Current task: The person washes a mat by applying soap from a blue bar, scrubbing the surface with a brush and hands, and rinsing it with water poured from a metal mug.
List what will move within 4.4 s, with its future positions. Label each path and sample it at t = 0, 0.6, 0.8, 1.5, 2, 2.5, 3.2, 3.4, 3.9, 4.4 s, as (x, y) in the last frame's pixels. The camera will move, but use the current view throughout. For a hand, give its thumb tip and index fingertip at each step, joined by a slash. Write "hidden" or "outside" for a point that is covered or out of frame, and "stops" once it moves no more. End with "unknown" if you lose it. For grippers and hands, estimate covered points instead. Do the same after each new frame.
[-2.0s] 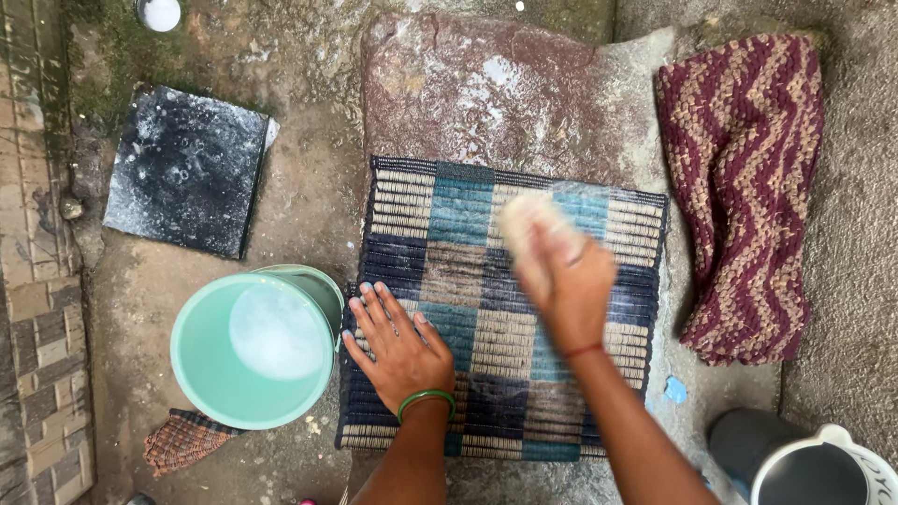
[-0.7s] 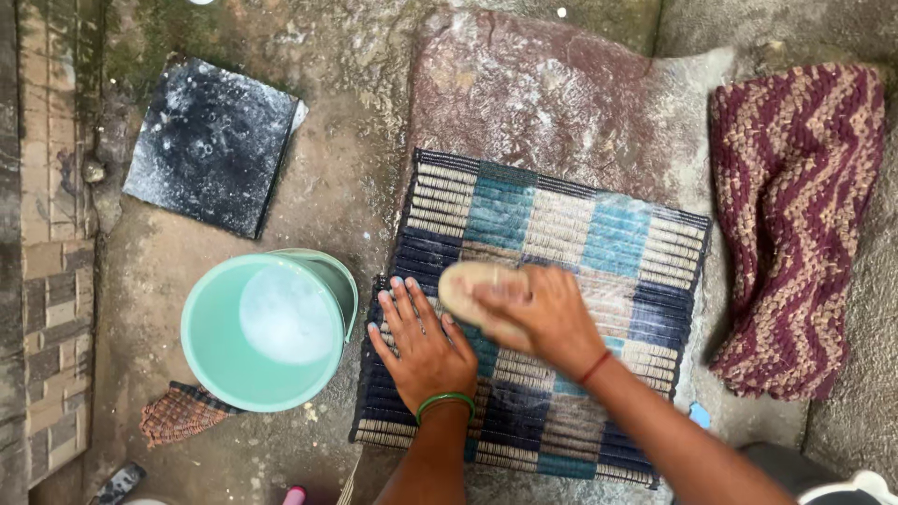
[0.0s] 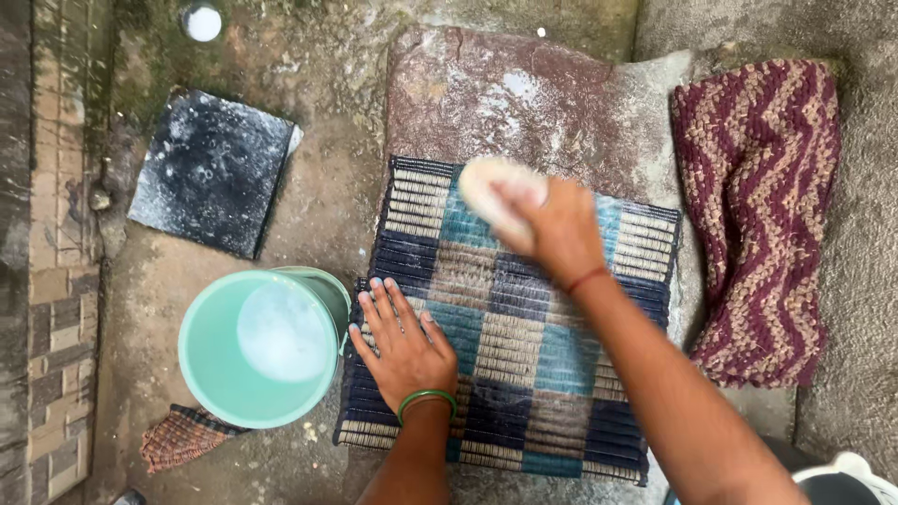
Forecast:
oval scrub brush: (505, 199) (606, 220) (518, 280) (517, 307) (524, 317) (502, 326) (525, 327) (613, 270) (582, 285) (579, 282)
left hand: (422, 314)/(385, 279) (439, 298)/(424, 250) (441, 298)/(431, 249) (438, 299)/(430, 251) (438, 299)/(430, 251) (441, 301)/(441, 255) (439, 295)/(436, 252) (451, 301)/(445, 255) stops
right hand: (500, 227)/(501, 190) (576, 241)/(593, 199) (515, 303)/(517, 266) (514, 313)/(513, 285) (523, 325)/(522, 289) (501, 347)/(503, 308) (514, 351)/(523, 311) (577, 294)/(601, 257) (567, 306)/(576, 275) (569, 286)/(587, 283)

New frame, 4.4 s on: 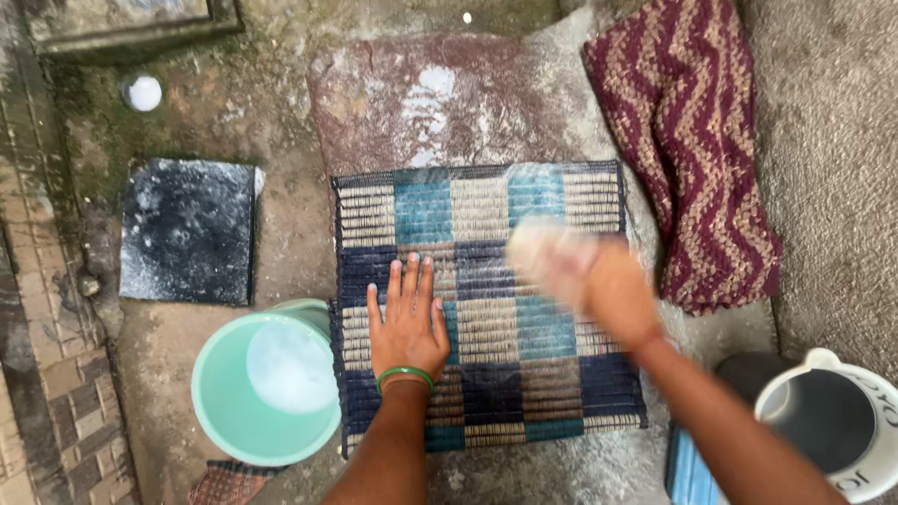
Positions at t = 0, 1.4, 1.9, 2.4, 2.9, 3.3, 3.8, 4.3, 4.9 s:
oval scrub brush: (554, 261) (567, 179) (550, 350) (586, 291) (500, 389) (602, 378) (450, 300) (414, 329) (471, 331)
left hand: (435, 305)/(426, 263) (434, 302)/(415, 260) (435, 302)/(415, 260) (436, 300)/(417, 257) (436, 299)/(418, 256) (425, 302)/(410, 261) (372, 351)/(341, 320) (369, 339)/(340, 306) (368, 339)/(339, 305)
right hand: (544, 267)/(563, 260) (538, 200)/(559, 165) (551, 366)/(548, 327) (571, 321)/(587, 280) (477, 412)/(503, 376) (567, 396)/(598, 361) (464, 310)/(448, 289) (428, 341)/(404, 317) (482, 358)/(471, 316)

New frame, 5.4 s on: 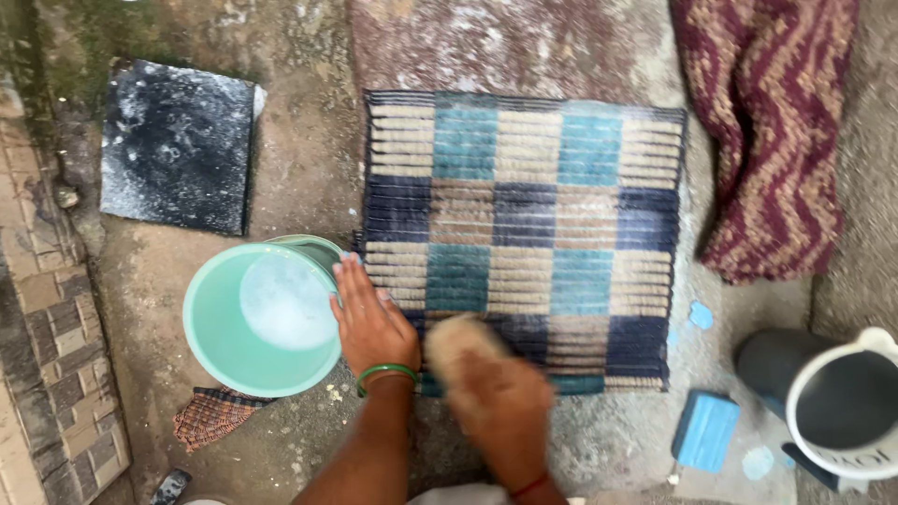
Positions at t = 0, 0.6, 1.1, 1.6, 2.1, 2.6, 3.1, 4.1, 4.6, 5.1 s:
oval scrub brush: (467, 361) (508, 326) (624, 128) (518, 279) (518, 279) (512, 278) (435, 226) (431, 346) (452, 250) (522, 164)
left hand: (382, 293)/(352, 258) (381, 299)/(350, 262) (382, 294)/(353, 257) (380, 295)/(349, 259) (374, 295)/(336, 261) (531, 336)/(548, 248) (466, 258)/(411, 197) (437, 369)/(435, 303) (448, 262)/(453, 198) (554, 194)/(533, 132)
right hand: (472, 390)/(490, 355) (490, 348)/(512, 309) (588, 164)/(629, 117) (579, 301)/(609, 248) (588, 304)/(622, 263) stops

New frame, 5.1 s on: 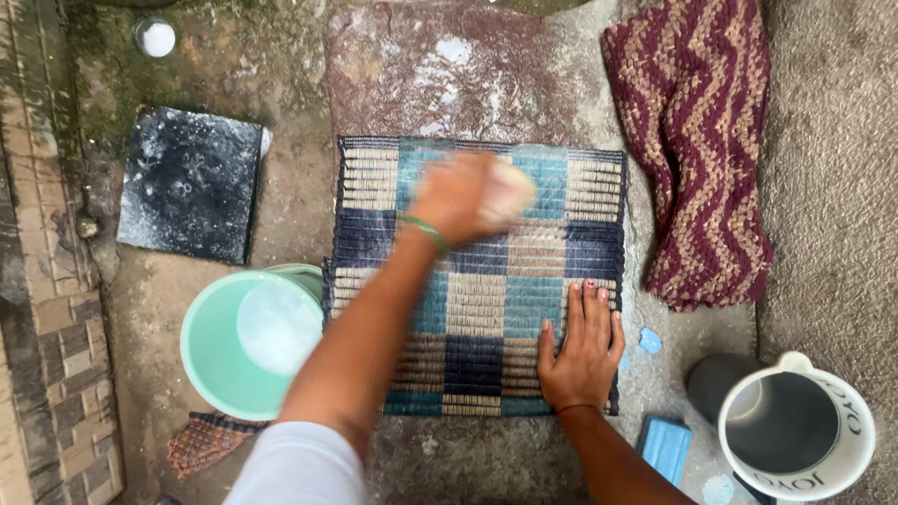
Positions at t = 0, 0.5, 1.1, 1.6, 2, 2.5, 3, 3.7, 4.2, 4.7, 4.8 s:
oval scrub brush: (491, 194) (527, 151) (450, 258) (466, 313) (494, 230) (586, 218) (459, 221) (668, 291) (671, 309) stops
left hand: (518, 221)/(500, 167) (553, 189)/(533, 125) (443, 274)/(448, 218) (467, 329)/(464, 269) (510, 245)/(505, 188) (610, 247)/(594, 183) (484, 234)/(457, 179) (649, 335)/(706, 287) (569, 269)/(578, 224) (396, 280)/(378, 243) (396, 283)/(375, 246)
right hand: (547, 321)/(577, 285) (547, 321)/(575, 284) (546, 324)/(576, 286) (544, 325)/(575, 286) (543, 326)/(572, 288) (543, 325)/(572, 292) (550, 323)/(566, 310) (541, 329)/(566, 309) (538, 325)/(567, 302) (495, 325)/(521, 276) (537, 260)/(578, 219)

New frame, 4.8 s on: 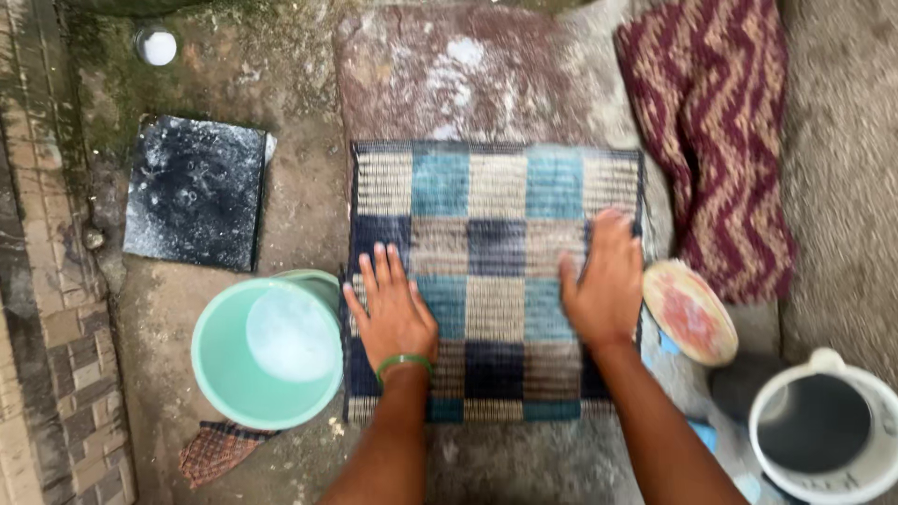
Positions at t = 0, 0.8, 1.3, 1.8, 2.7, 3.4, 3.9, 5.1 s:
left hand: (409, 283)/(388, 247) (421, 295)/(394, 261) (418, 290)/(393, 254) (420, 284)/(396, 248) (417, 285)/(393, 247) (419, 277)/(397, 237) (432, 285)/(400, 242) (389, 345)/(392, 388)
right hand: (550, 258)/(590, 217) (399, 192)/(418, 145) (498, 275)/(528, 231) (471, 297)/(500, 251) (533, 177)/(569, 141) (479, 221)/(496, 179) (498, 278)/(521, 235) (592, 388)/(634, 398)

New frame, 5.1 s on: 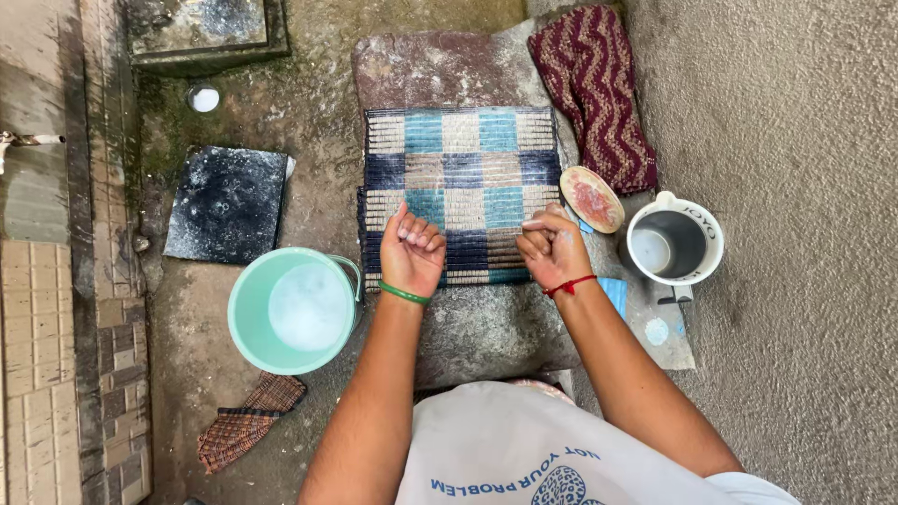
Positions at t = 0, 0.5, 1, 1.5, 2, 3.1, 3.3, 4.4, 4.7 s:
dark grey mug with white rim: (671, 240) (671, 240) (677, 233) (660, 183) (309, 200) (315, 276) (317, 274) (182, 307) (157, 308)
left hand: (399, 204)/(401, 235) (371, 224)/(397, 208) (354, 243)/(379, 225) (325, 267)/(349, 244) (193, 345)/(220, 311) (201, 394)/(217, 376) (201, 403)/(216, 384) (194, 350)/(204, 361) (171, 338)/(175, 338)
right hand: (532, 223)/(559, 228) (659, 262)/(675, 256) (692, 263)/(687, 290) (692, 221)/(691, 242) (356, 201)/(379, 221) (314, 293)/(323, 279) (319, 293)/(329, 281) (202, 282)/(216, 281) (183, 281)/(201, 282)

